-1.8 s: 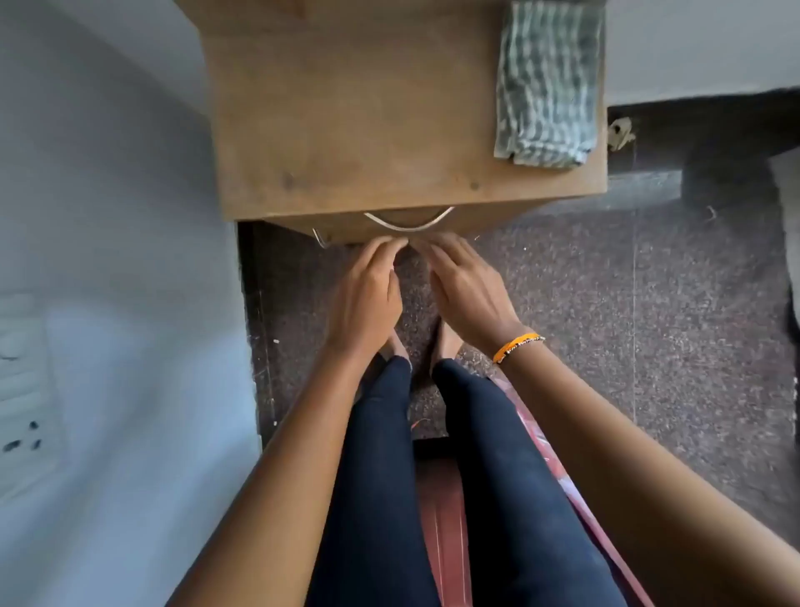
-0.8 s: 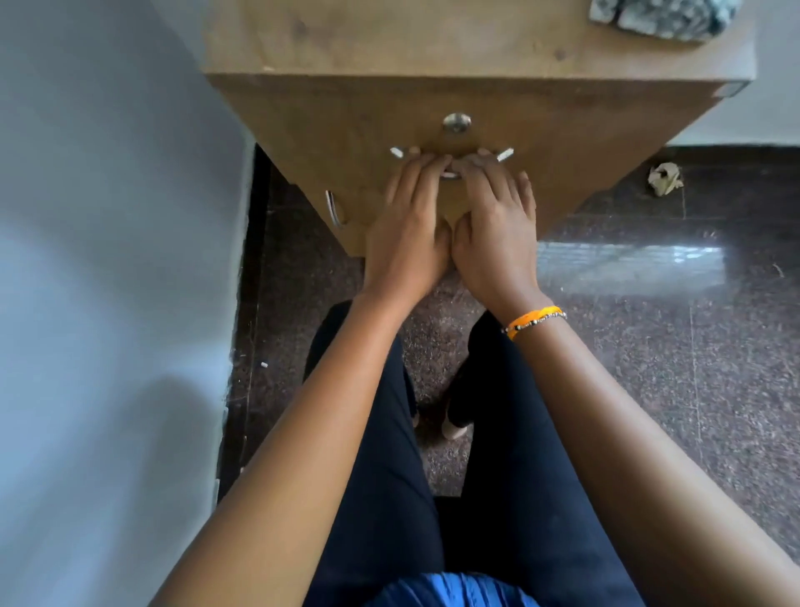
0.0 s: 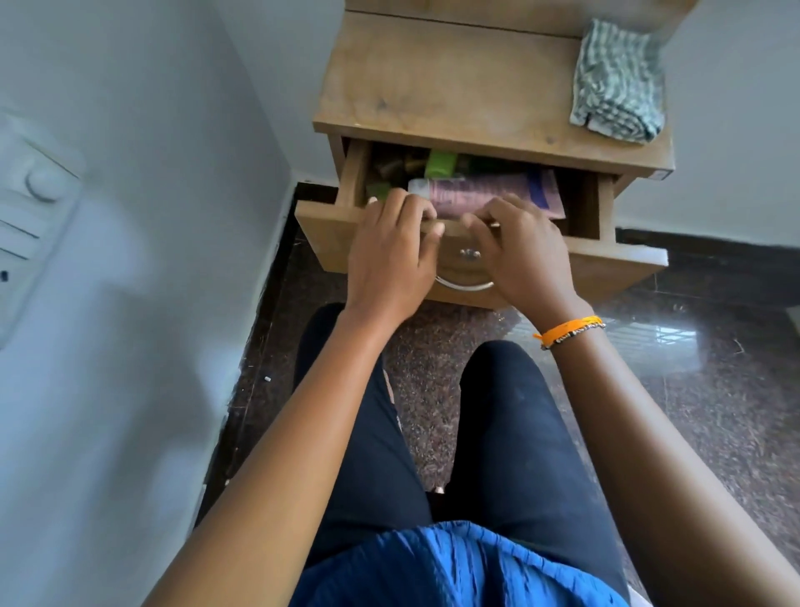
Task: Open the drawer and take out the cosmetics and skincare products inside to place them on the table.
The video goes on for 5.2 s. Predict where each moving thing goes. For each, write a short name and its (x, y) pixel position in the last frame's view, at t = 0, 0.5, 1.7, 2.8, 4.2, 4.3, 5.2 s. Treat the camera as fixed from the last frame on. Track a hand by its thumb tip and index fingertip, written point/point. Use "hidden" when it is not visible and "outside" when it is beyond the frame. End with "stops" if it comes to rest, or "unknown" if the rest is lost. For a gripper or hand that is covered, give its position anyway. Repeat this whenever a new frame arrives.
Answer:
wooden drawer with metal handle: (475, 219) (471, 252) (471, 282) stops
pink Vaseline lotion tube: (488, 194) (488, 194) (542, 138) (545, 94) stops
lime green bottle: (440, 165) (440, 165) (433, 242) (430, 230) (379, 59) stops
clear green bottle with black cap: hidden (486, 215) (486, 215) (468, 247) (423, 68) stops
mustard yellow nail polish: hidden (395, 237) (395, 237) (395, 237) (395, 237) (395, 237) (399, 259)
left hand: (437, 220)/(428, 219) (433, 238)/(417, 257) (425, 226)/(434, 248) (445, 253)/(418, 246) (385, 112)/(370, 90) (383, 112)/(370, 91) (376, 250)/(389, 241)
right hand: (469, 213)/(483, 229) (474, 276)/(493, 304) (522, 147)/(560, 134) (463, 276)/(490, 229) (418, 104)/(433, 103) (420, 104)/(430, 108) (418, 266)/(390, 256)

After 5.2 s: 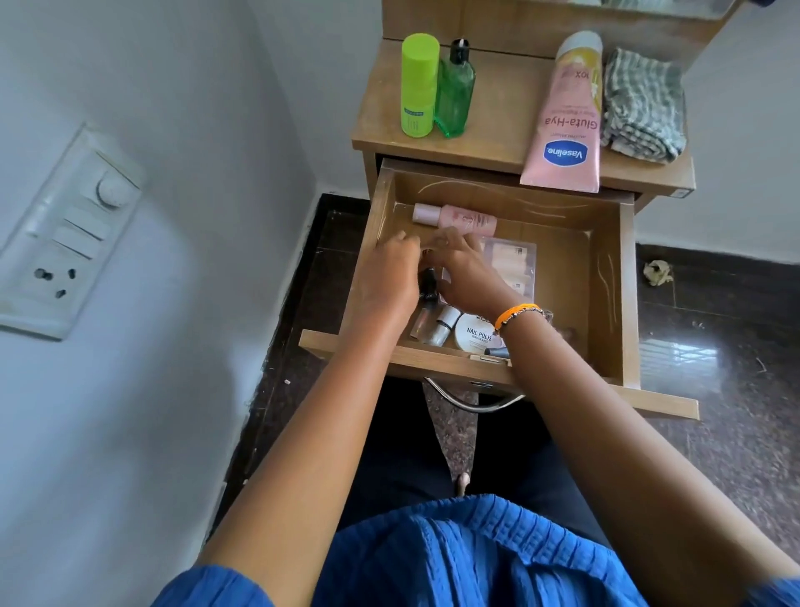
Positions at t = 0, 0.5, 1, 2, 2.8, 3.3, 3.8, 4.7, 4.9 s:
mustard yellow nail polish: (429, 268) (463, 222) (495, 113) (485, 108) stops
beige nail polish: hidden hidden (443, 227) (539, 120) (522, 112) stops
clear plastic box of false nails: (502, 273) (502, 273) (502, 273) (502, 273) (502, 273) (492, 270) (517, 274) (570, 11) (533, 36)
left hand: (405, 259)/(417, 251) (410, 264)/(416, 252) (436, 232)/(444, 216) (442, 280)/(438, 260) (424, 293)/(440, 272) (469, 263)/(429, 276) (438, 218)/(438, 260) (461, 229)/(455, 259) (463, 233)/(453, 265)
right hand: (444, 275)/(416, 265) (469, 234)/(461, 217) (499, 113)/(512, 91) (555, 95)/(560, 94) (527, 262)/(535, 248) (525, 274)/(525, 273) (549, 269)/(535, 277) (615, 23)/(604, 20) (572, 26)/(569, 22)

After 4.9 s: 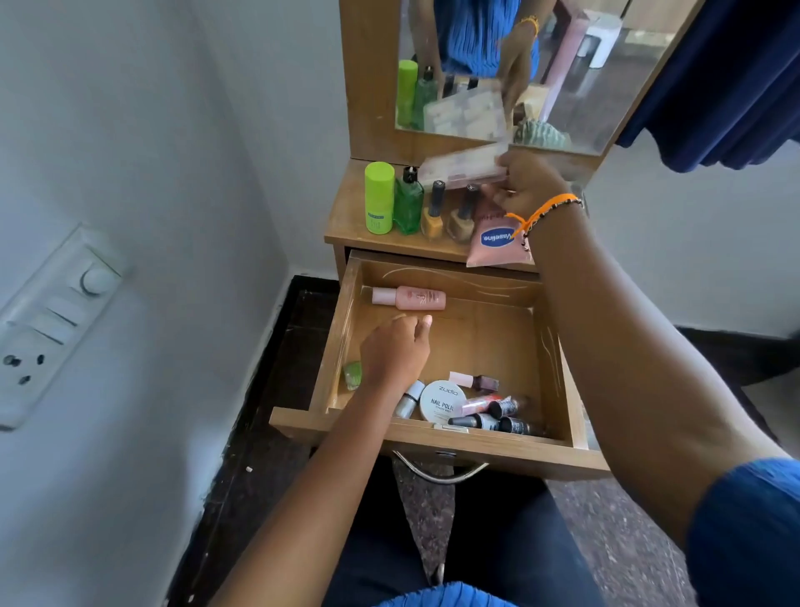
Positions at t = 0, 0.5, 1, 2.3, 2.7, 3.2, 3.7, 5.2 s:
clear plastic box of false nails: (464, 166) (432, 181) stops
slim pink bottle with pale cap: (409, 298) (409, 298) (409, 298) (470, 278) (537, 160) (499, 152) (492, 165) hidden
green nail polish: (352, 374) (352, 374) (352, 374) hidden (423, 318) (426, 307) (426, 307) (453, 170)
left hand: (422, 312)/(414, 340) (418, 308)/(415, 333) (412, 321)/(412, 333) (401, 337)/(402, 321) (413, 320)/(417, 294) (417, 314)/(421, 291) (420, 312)/(422, 290) (406, 324)/(420, 326)
right hand: (493, 159)/(491, 156) (480, 196)/(475, 188) (508, 186)/(495, 184) (460, 298)/(471, 289) (525, 163)/(534, 159) (496, 152)/(512, 145) (485, 166)/(501, 161) (469, 148)/(467, 141)

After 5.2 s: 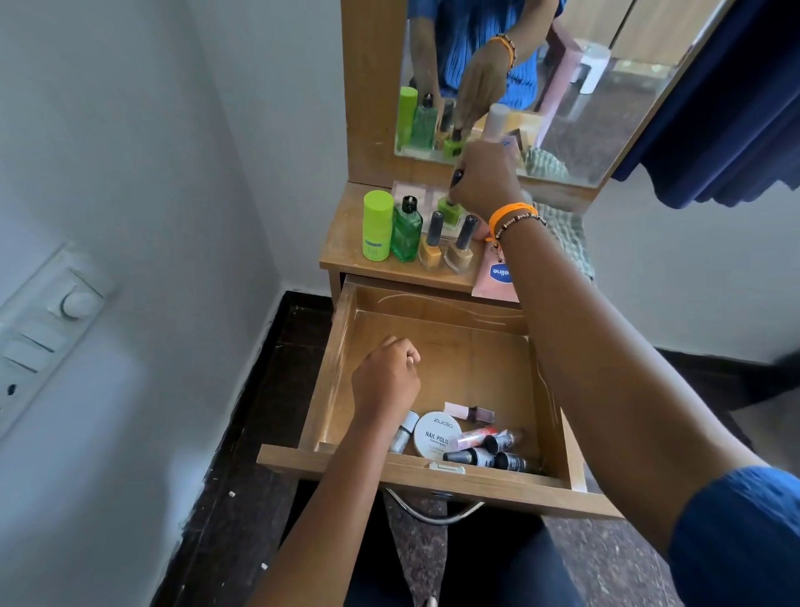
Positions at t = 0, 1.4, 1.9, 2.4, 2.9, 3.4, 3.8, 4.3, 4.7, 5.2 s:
silver nail polish: (404, 432) (403, 431) (400, 375) (337, 247) (347, 232) stops
dark mauve nail polish with white cap: (470, 413) (448, 379) (452, 364) (439, 370) (439, 373) (409, 268) (388, 163) (377, 187) hidden hidden
nude lip gloss with black cap: hidden hidden (372, 420) (372, 420) (372, 420) (372, 420) (372, 420) (372, 420) (372, 420) (387, 411)
left hand: (401, 354)/(416, 356) (417, 429)/(396, 408) (402, 363)/(399, 349) (336, 244)/(328, 230) (342, 243)/(332, 221) (328, 299)/(325, 276) (353, 330)/(357, 305) (360, 336)/(368, 319) (382, 346)/(392, 343) (394, 424)/(394, 406)
right hand: (469, 179)/(467, 171) (446, 371)/(448, 365) (458, 355)/(453, 348) (442, 365)/(438, 361) (444, 370)/(435, 363) (421, 261)/(426, 245) (402, 147)/(395, 144) (388, 194)/(381, 190) (411, 154)/(402, 171) (431, 447)/(425, 407)

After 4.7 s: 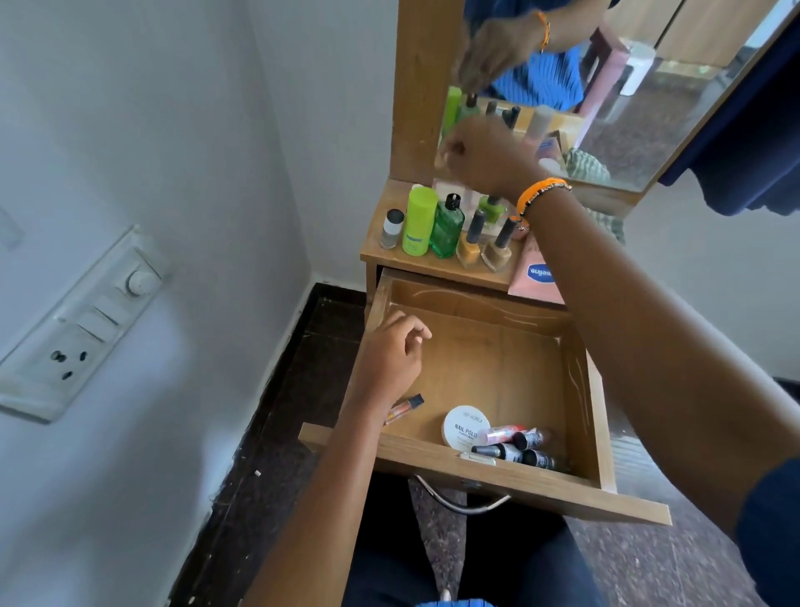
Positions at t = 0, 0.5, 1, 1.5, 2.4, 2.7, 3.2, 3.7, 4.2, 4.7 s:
nude lip gloss with black cap: (404, 408) (418, 401) (435, 354) (422, 322) (424, 320) (432, 319) (448, 237) (471, 164) (482, 192) hidden
round white nail polish remover tub: (465, 428) (459, 424) (455, 421) (489, 178) (448, 194) stops
left hand: (418, 337)/(428, 335) (424, 414)/(424, 397) (436, 359)/(441, 348) (426, 327)/(425, 310) (424, 325)/(430, 310) (433, 330)/(429, 308) (432, 328)/(427, 317) (433, 338)/(434, 340) (434, 341)/(435, 342) (443, 349)/(440, 354)
right hand: (459, 150)/(447, 167) (460, 438)/(455, 399) (454, 432)/(449, 399) (500, 168)/(508, 150) (460, 170)/(428, 180) (439, 197)/(422, 208) (459, 232)/(443, 228) (489, 166)/(489, 146) (489, 167)/(489, 155) (497, 377)/(469, 364)

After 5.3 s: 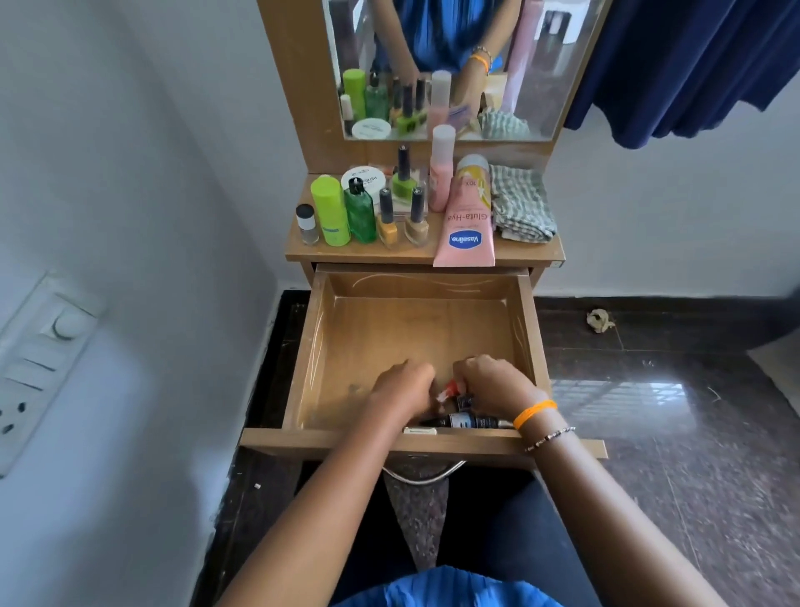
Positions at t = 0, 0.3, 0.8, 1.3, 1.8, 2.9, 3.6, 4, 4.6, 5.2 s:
pink lip balm with orange cap: (446, 393) (433, 356) (411, 310) (402, 301) (406, 303) (412, 287) (425, 140) (391, 185) (396, 194) (398, 203)
small glitter bottle with black cap: (465, 400) (461, 386) (444, 297) (452, 239) (436, 206) (432, 212) stops
left hand: (431, 400)/(431, 397) (437, 359)/(424, 372) (421, 321)/(417, 310) (406, 312)/(405, 297) (408, 317)/(407, 298) (413, 307)/(409, 299) (406, 318)/(414, 319) (408, 317)/(414, 317) (408, 318)/(415, 318) (410, 326)/(418, 326)
right hand: (474, 387)/(462, 380) (470, 382)/(460, 360) (452, 291)/(447, 267) (455, 241)/(452, 214) (448, 216)/(439, 190) (413, 292)/(418, 285) (447, 140)/(436, 126) (416, 150)/(403, 172) (418, 177)/(402, 179) (478, 398)/(463, 399)

